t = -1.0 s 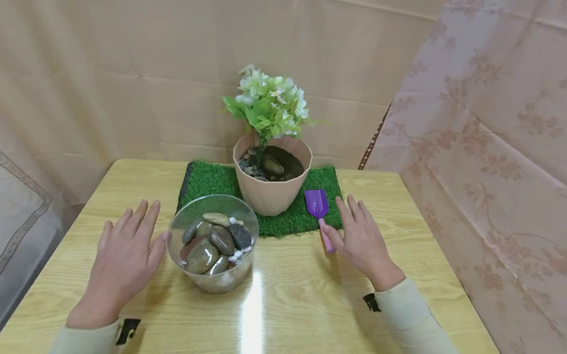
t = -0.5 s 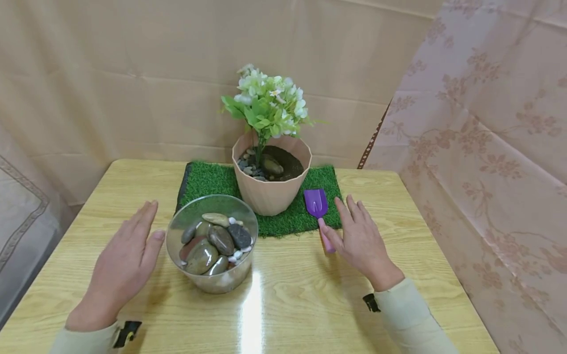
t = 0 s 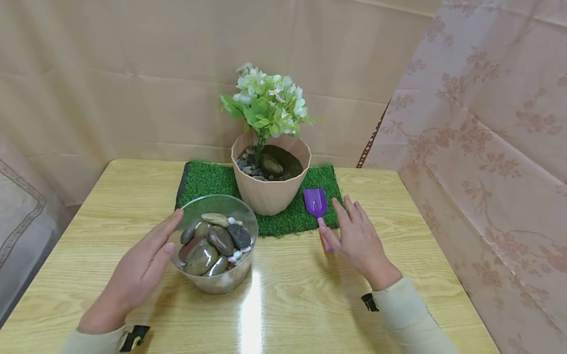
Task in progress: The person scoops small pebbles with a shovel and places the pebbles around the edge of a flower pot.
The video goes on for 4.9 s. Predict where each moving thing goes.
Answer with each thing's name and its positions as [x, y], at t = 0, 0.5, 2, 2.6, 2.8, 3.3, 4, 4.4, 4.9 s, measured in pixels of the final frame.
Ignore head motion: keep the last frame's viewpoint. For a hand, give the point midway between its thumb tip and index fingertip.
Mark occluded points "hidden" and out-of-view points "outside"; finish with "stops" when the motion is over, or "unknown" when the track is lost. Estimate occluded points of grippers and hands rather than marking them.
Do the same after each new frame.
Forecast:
clear plastic bowl of pebbles: [213, 243] [213, 242] [217, 243] [227, 244] [231, 243] [239, 244] [251, 243] stops
oblong gray-brown stone: [221, 239] [221, 239] [225, 239] [233, 239] [237, 239] [244, 240] [253, 239] stops
left hand: [178, 228] [193, 251] [192, 263] [202, 266] [206, 265] [214, 264] [226, 263] stops

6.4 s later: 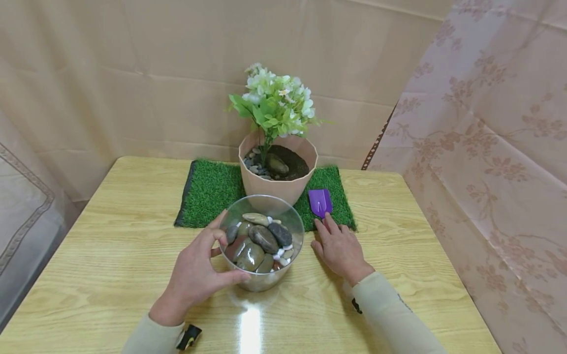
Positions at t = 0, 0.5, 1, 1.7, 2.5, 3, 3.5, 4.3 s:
purple toy shovel with pink handle: [321, 206] [320, 206] [320, 206] [321, 207] [325, 205] [334, 197] [346, 193] [334, 191]
right hand: [315, 230] [320, 227] [328, 223] [330, 221] [336, 221] [345, 214] [359, 213] [355, 216]

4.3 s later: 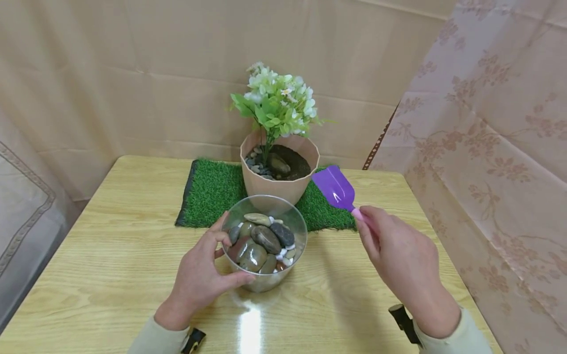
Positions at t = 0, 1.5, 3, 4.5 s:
purple toy shovel with pink handle: [338, 192] [298, 234] [286, 242] [282, 248]
right hand: [358, 217] [340, 234] [324, 243] [315, 263]

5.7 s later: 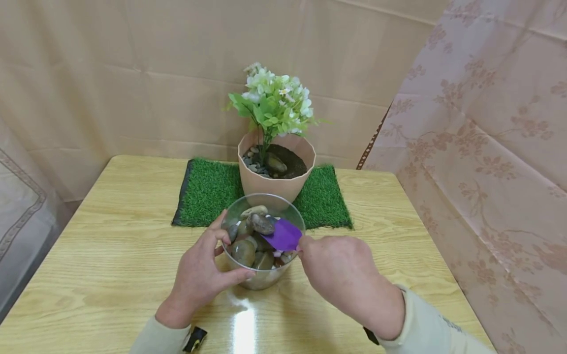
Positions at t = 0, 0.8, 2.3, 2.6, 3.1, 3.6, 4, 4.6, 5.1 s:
purple toy shovel with pink handle: [285, 236] [274, 232] [267, 231] [264, 229] [259, 229] [259, 229] [261, 226] [276, 201] [283, 184]
oblong gray-brown stone: [262, 224] [250, 219] [248, 216] [247, 215] [248, 219] [247, 218] [249, 213] [263, 187] [272, 171]
right hand: [308, 252] [301, 246] [290, 241] [290, 240] [284, 240] [281, 237] [281, 233] [298, 209] [306, 194]

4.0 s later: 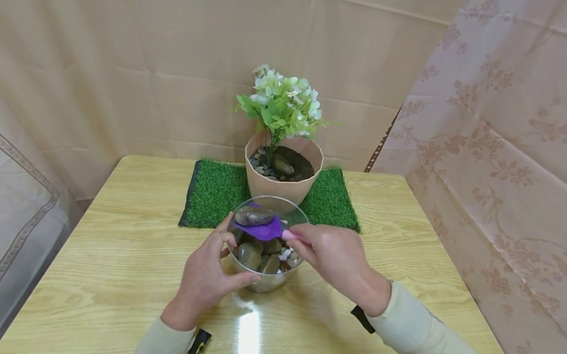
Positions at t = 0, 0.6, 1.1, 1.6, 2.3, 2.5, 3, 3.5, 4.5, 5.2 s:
purple toy shovel with pink handle: [268, 229] [282, 204] [290, 187] [297, 174] [302, 165] [303, 164] [304, 162] [301, 159] [295, 153] [301, 151]
oblong gray-brown stone: [255, 215] [270, 189] [278, 173] [284, 161] [291, 154] [292, 153] [293, 151] [290, 149] hidden hidden
right hand: [288, 236] [305, 213] [314, 197] [316, 183] [319, 172] [320, 171] [319, 168] [315, 166] [311, 163] [319, 162]

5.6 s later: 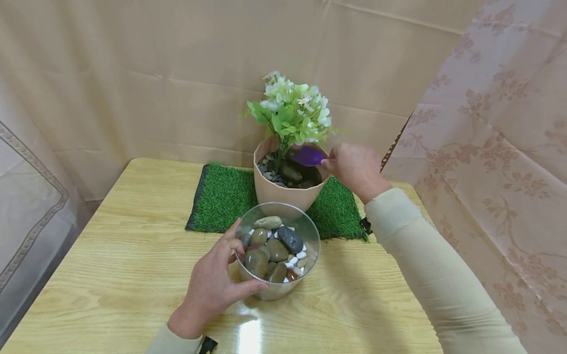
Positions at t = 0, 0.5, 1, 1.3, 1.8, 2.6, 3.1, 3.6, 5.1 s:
purple toy shovel with pink handle: [311, 157] [312, 156] [313, 157] [314, 158] [316, 164] [318, 185] [309, 202] [300, 216] [292, 250]
right hand: [328, 169] [330, 167] [331, 167] [333, 168] [337, 174] [343, 200] [336, 217] [330, 228] [316, 247]

